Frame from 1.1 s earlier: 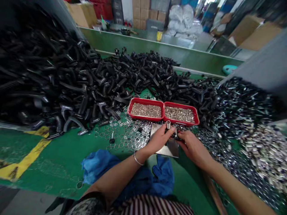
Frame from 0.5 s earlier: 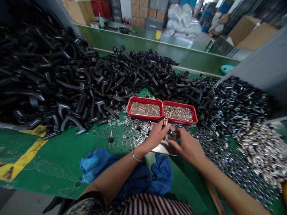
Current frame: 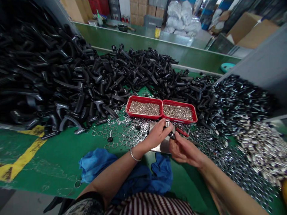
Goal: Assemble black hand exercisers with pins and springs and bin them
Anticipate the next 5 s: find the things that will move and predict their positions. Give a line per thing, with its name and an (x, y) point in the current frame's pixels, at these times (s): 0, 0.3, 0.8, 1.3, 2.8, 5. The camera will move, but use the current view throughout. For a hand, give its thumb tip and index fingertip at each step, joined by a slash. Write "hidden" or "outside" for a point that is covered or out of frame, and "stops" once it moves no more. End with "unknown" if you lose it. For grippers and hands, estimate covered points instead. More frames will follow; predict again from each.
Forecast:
black exerciser handle with spring: (169, 133) (168, 133) (162, 134) (158, 136) (162, 139) (168, 145)
wooden-handled claw hammer: (212, 189) (212, 189) (212, 189) (206, 163) (191, 146) (189, 148)
left hand: (173, 126)/(172, 128) (173, 127)/(172, 129) (169, 137)/(168, 136) (171, 110)/(170, 112) (167, 131)/(167, 134) (130, 77)/(127, 74)
right hand: (175, 135)/(170, 148) (173, 136)/(169, 146) (176, 150)/(174, 148) (198, 171)/(197, 162) (190, 153)/(185, 143) (183, 134)/(177, 134)

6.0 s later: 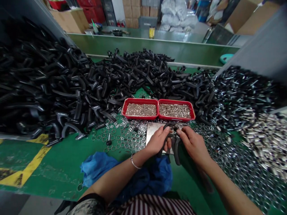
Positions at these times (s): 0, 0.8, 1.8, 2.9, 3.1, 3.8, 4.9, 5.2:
black exerciser handle with spring: (176, 149) (174, 155) (160, 147) (160, 147) (159, 147) (165, 146) stops
black hooked exerciser handle: (165, 136) (173, 137) (155, 138) (159, 137) (160, 136) (160, 134) (155, 135) (155, 135)
wooden-handled claw hammer: (196, 162) (196, 162) (196, 162) (196, 162) (196, 162) (191, 138) (188, 170) (188, 170)
red-handled screwdriver: (183, 131) (183, 131) (183, 131) (183, 131) (183, 131) (183, 131) (184, 124) (171, 124)
left hand: (169, 128)/(172, 133) (178, 145)/(172, 134) (167, 109)/(166, 111) (160, 134)/(159, 137) (162, 136)/(159, 138) (165, 150)/(164, 140) (158, 139)/(157, 132) (158, 140)/(156, 132)
right hand: (179, 131)/(179, 135) (179, 139)/(176, 141) unknown

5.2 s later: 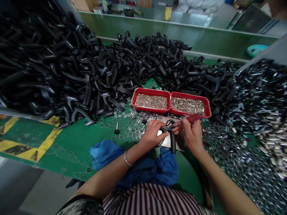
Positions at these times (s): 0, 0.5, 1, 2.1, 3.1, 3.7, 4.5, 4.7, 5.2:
black hooked exerciser handle: (165, 130) (163, 131) (163, 133) stops
red-handled screwdriver: (189, 119) (177, 120) (191, 119) (194, 132) stops
left hand: (168, 134)/(167, 126) (167, 137)/(166, 126) (168, 139)/(166, 124) (149, 102)/(148, 103) (167, 127)/(168, 126) (145, 97)/(145, 97) (160, 113)/(160, 114) (164, 127)/(163, 127) (157, 123)/(158, 123)
right hand: (185, 119)/(186, 120) (172, 122)/(177, 122) (189, 120)/(189, 124) (160, 99)/(160, 100) (180, 131)/(180, 131) (170, 130)/(170, 131) (170, 130)/(170, 131) (170, 131)/(170, 131) (196, 153)/(203, 152)

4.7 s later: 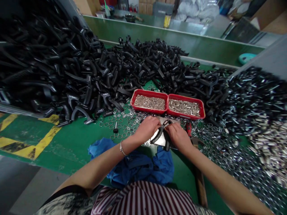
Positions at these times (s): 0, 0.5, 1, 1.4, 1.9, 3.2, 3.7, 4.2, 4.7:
black exerciser handle with spring: (167, 140) (169, 139) (169, 139) (169, 141) (168, 139) (169, 139) (162, 144) (84, 151) (85, 152)
black hooked exerciser handle: (159, 133) (160, 134) (160, 134) (159, 135) (160, 134) (164, 126) (162, 132) (77, 143) (79, 144)
wooden-handled claw hammer: (199, 171) (198, 172) (218, 162) (182, 137) (199, 144) (198, 127) (188, 141) (192, 158) (195, 174)
left hand: (161, 127)/(160, 127) (155, 122)/(156, 122) (159, 124)/(159, 123) (156, 122)/(158, 123) (168, 119)/(168, 121) (166, 135)/(166, 133) (159, 136)/(157, 135) (77, 146)/(76, 143) (100, 112)/(102, 111)
right hand: (167, 130)/(167, 131) (191, 152)/(197, 151) (209, 155)/(211, 146) (184, 145)/(180, 131) (195, 139)/(193, 130) (189, 131)/(187, 117) (187, 146)/(185, 134) unknown

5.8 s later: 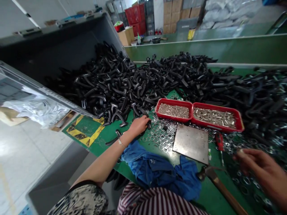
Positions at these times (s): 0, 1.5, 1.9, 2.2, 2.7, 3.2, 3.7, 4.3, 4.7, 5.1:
black exerciser handle: (148, 124) (186, 146) (185, 149) (183, 139) (186, 142) (189, 148) (181, 142) (187, 151) (191, 162) (178, 143)
silver coil spring: hidden (199, 149) (207, 145) (205, 147) (199, 146) (207, 145) (204, 145) (200, 149) (199, 151) (181, 138)
left hand: (146, 125)/(150, 122) (190, 152)/(193, 147) (187, 155)/(193, 147) (183, 146)/(186, 135) (195, 149)/(191, 139) (191, 147)/(194, 148) (185, 146)/(185, 138) (192, 158)/(191, 149) (197, 172)/(200, 161) (188, 146)/(184, 146)
right hand: (229, 153)/(230, 153) (203, 149)/(199, 144) (204, 148)/(200, 143) (203, 148)/(201, 145) (203, 145)/(200, 144) (204, 147)/(202, 142) (203, 146)/(202, 143) (197, 149)/(196, 150) (196, 152)/(195, 151) (221, 156)/(219, 156)

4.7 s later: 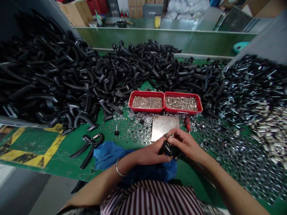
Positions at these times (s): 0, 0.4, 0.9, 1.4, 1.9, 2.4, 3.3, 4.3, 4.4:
black exerciser handle: (166, 149) (153, 134) (157, 130) (161, 135) (167, 131) (171, 129) (168, 131) (165, 129) (165, 131)
silver coil spring: (171, 137) (156, 129) (155, 124) (158, 129) (164, 124) (165, 113) (167, 117) (163, 121) (163, 124)
black-knobbed adjustment screw: hidden hidden hidden hidden hidden hidden (178, 128) (171, 132) (170, 132)
left hand: (171, 157)/(173, 145) (162, 134)/(159, 135) (163, 125)/(164, 128) (165, 130)/(165, 130) (170, 125)/(170, 128) (172, 114)/(173, 118) (173, 118)/(173, 121) (168, 124)/(167, 126) (170, 126)/(170, 127)
right hand: (169, 139)/(168, 138) (188, 136)/(187, 136) (191, 131)/(190, 130) (169, 137)/(168, 138) (175, 135)/(173, 138) (217, 117)/(219, 119) (177, 133)/(177, 129) (169, 135)/(169, 137) (173, 131)/(167, 143)

